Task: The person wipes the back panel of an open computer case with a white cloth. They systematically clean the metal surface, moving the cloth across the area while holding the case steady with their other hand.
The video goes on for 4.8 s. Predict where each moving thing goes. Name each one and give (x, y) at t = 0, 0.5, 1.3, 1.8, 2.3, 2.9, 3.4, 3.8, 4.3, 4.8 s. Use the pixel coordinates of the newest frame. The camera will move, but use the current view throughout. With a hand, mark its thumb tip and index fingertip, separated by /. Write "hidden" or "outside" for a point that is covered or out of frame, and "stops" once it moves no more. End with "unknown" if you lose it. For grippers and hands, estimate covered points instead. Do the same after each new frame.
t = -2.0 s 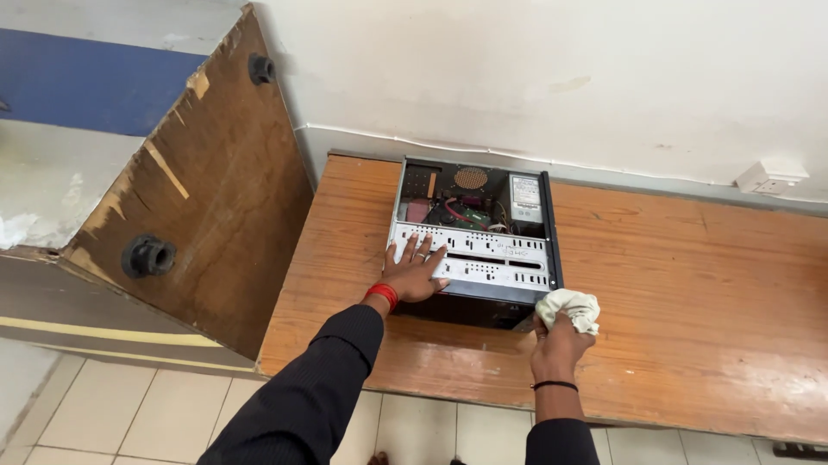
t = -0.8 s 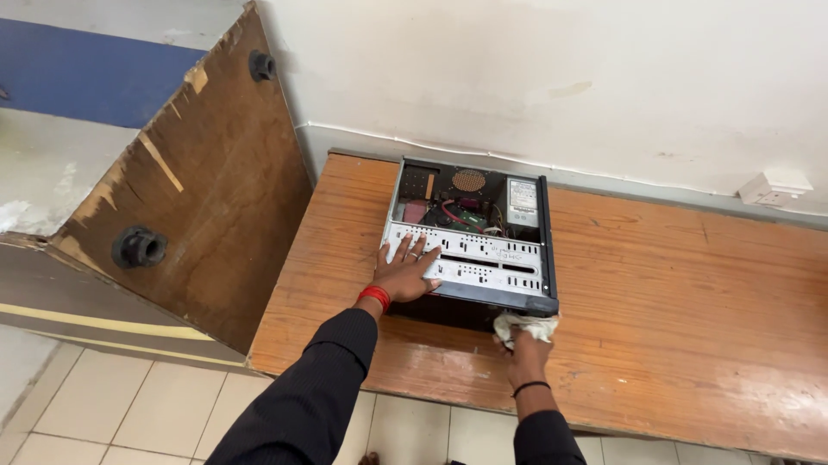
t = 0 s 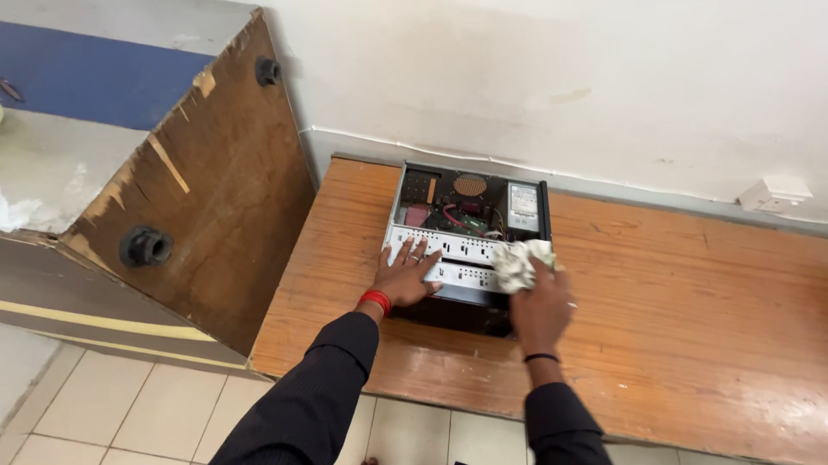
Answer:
white cloth: (520, 264) (447, 257) (443, 265) (515, 264) (497, 265) (548, 273) (539, 224) (537, 247) (538, 266) (539, 239)
right hand: (527, 286)/(532, 258) (439, 281)/(449, 253) (460, 275)/(441, 250) (513, 276)/(510, 253) (487, 269)/(494, 254) (533, 295)/(562, 264) (539, 233)/(548, 215) (540, 264)/(552, 243) (540, 286)/(555, 262) (538, 251)/(548, 242)

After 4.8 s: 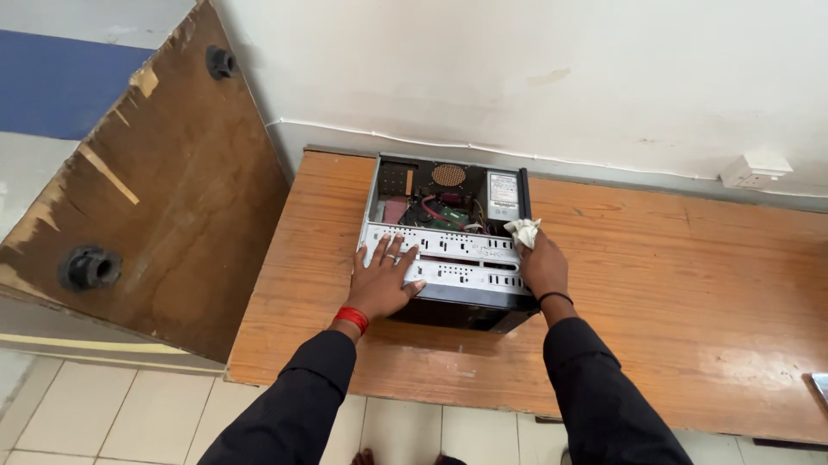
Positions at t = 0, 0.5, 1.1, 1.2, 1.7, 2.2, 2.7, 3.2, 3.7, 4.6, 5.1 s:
white cloth: (523, 231) (528, 254) (517, 185) (516, 177) (500, 200) (495, 175) (487, 210) (428, 255) (429, 256) (378, 210) (372, 248)
left hand: (422, 282)/(414, 246) (426, 277)/(417, 243) (427, 271)/(415, 243) (427, 270)/(415, 242) (428, 269)/(415, 242) (432, 267)/(418, 242) (429, 268)/(415, 242) (427, 277)/(420, 231) (422, 263)/(416, 248) (382, 212)/(359, 209) (369, 252)/(358, 249)
right hand: (522, 245)/(532, 234) (528, 268)/(539, 249) (521, 194)/(528, 175) (519, 184)/(529, 165) (498, 217)/(491, 195) (494, 185)/(496, 169) (493, 227)/(490, 206) (437, 274)/(431, 239) (433, 293)/(440, 239) (440, 310)/(440, 253) (444, 315)/(440, 256)

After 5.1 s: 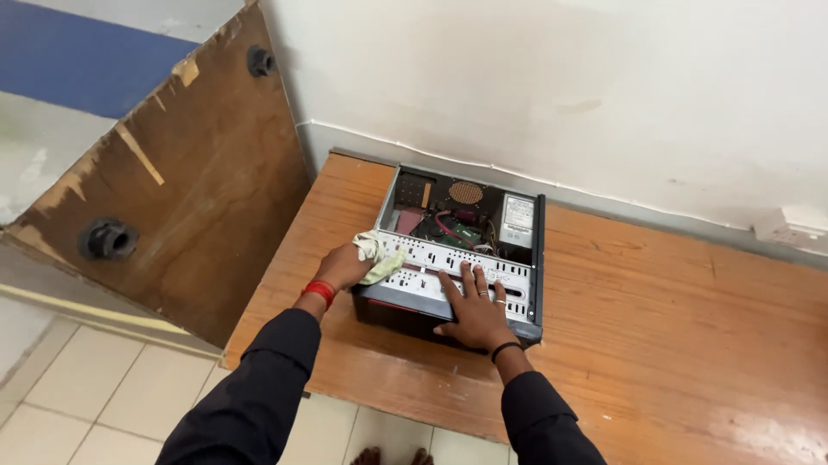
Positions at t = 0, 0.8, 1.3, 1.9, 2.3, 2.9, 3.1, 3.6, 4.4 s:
white cloth: (376, 257) (402, 188) (394, 204) (383, 223) (353, 274) (440, 297) (403, 260) (457, 284) (517, 293)
left hand: (373, 261)/(363, 256) (402, 197)/(396, 197) (393, 210)/(388, 210) (376, 219)/(387, 226) (362, 268)/(376, 275) (426, 298)/(452, 265) (394, 271)/(411, 241) (454, 304)/(459, 248) (434, 300)/(420, 257)
right hand: (436, 335)/(442, 275) (440, 336)/(444, 274) (439, 336)/(442, 273) (441, 334)/(444, 272) (438, 336)/(441, 273) (441, 334)/(460, 276) (435, 342)/(456, 274) (428, 340)/(460, 269) (519, 315)/(533, 308)

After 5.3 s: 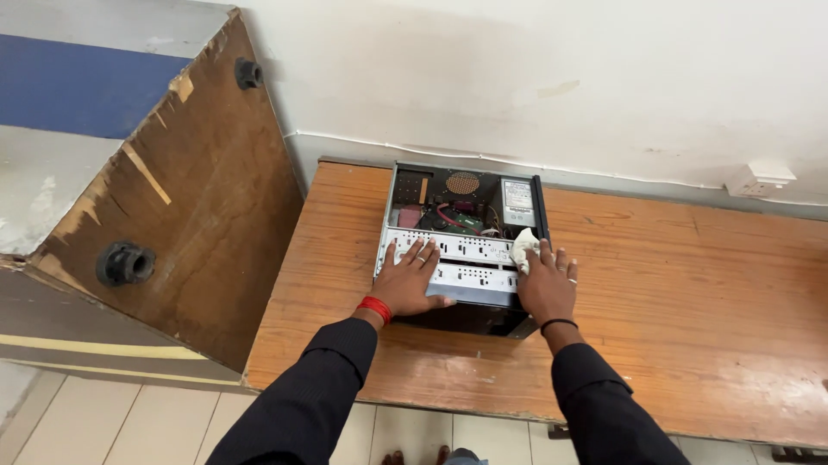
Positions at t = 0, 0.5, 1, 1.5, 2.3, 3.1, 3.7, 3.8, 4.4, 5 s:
white cloth: (524, 249) (489, 250) (460, 252) (526, 258) (518, 252) (520, 259) (523, 259) (502, 256) (435, 271) (450, 261)
left hand: (453, 303)/(435, 249) (455, 304)/(436, 246) (453, 304)/(437, 246) (451, 278)/(438, 247) (448, 276)/(438, 246) (445, 273)/(437, 245) (444, 275)/(439, 243) (444, 274)/(439, 241) (438, 275)/(425, 250) (465, 272)/(442, 250)
right hand: (522, 269)/(527, 249) (486, 284)/(479, 260) (459, 285)/(460, 252) (526, 290)/(527, 258) (522, 288)/(517, 255) (521, 298)/(516, 264) (515, 298)/(514, 266) (500, 297)/(498, 264) (471, 311)/(490, 265) (479, 322)/(488, 266)

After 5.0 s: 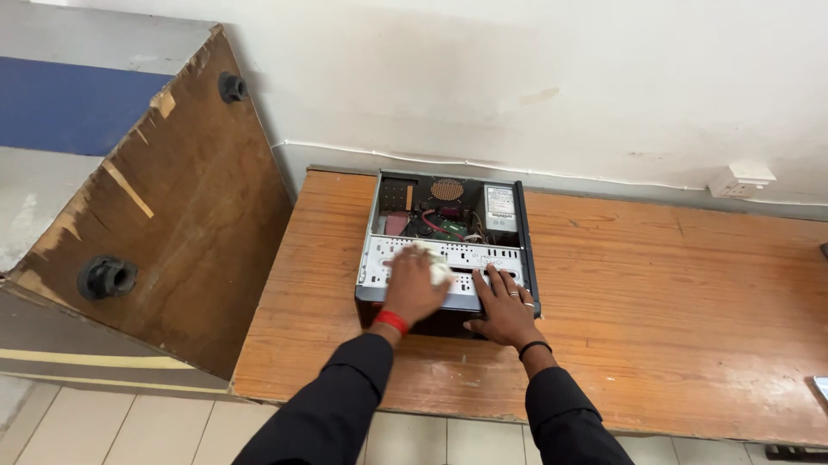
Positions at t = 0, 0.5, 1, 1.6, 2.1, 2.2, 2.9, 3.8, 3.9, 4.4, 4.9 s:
white cloth: (436, 267) (388, 243) (466, 259) (451, 249) (402, 258) (401, 256) (427, 254) (415, 244) (409, 247) (487, 264) (430, 252)
left hand: (451, 278)/(428, 257) (401, 258)/(384, 232) (465, 280)/(463, 260) (454, 268)/(452, 252) (401, 275)/(403, 261) (393, 273)/(394, 260) (416, 269)/(423, 258) (394, 259)/(403, 244) (387, 261)/(396, 242) (470, 281)/(481, 269) (418, 268)/(422, 255)
right hand: (467, 328)/(475, 272) (468, 327)/(476, 271) (467, 326)/(478, 271) (469, 332)/(478, 271) (468, 324)/(484, 269) (471, 323)/(484, 269) (471, 329)/(487, 265) (471, 323)/(504, 257) (473, 323)/(503, 256) (471, 322)/(511, 255) (472, 322)/(515, 253)

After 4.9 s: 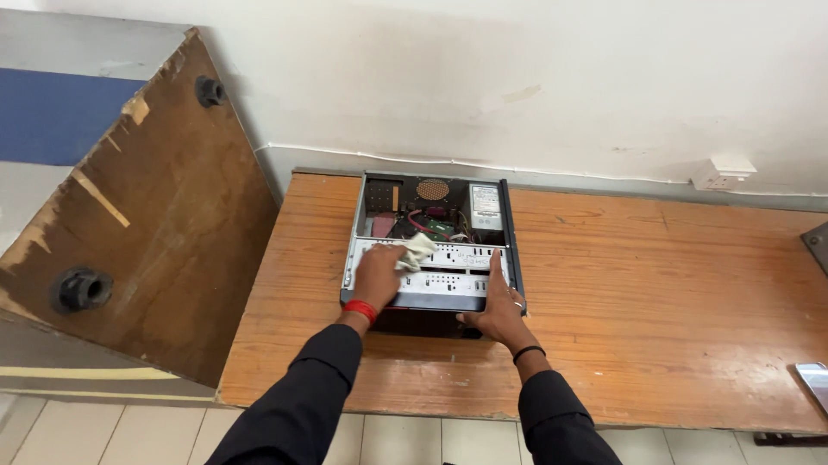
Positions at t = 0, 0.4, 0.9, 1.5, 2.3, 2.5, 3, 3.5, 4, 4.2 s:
white cloth: (415, 252) (481, 275) (447, 263) (458, 264) (476, 276) (465, 272) (434, 269) (504, 268) (445, 266) (493, 271)
left hand: (404, 267)/(408, 255) (469, 287)/(486, 282) (422, 267)/(435, 263) (440, 274)/(451, 266) (476, 283)/(480, 232) (453, 294)/(446, 232) (414, 315)/(409, 266) (414, 319)/(413, 262) (413, 318)/(402, 250) (413, 319)/(406, 256)
right hand: (459, 320)/(501, 250) (456, 317)/(507, 249) (460, 314)/(510, 250) (462, 315)/(506, 252) (455, 307)/(490, 251) (456, 297)/(473, 266) (432, 286)/(449, 271) (507, 290)/(513, 261) (461, 287)/(452, 264) (505, 290)/(493, 266)

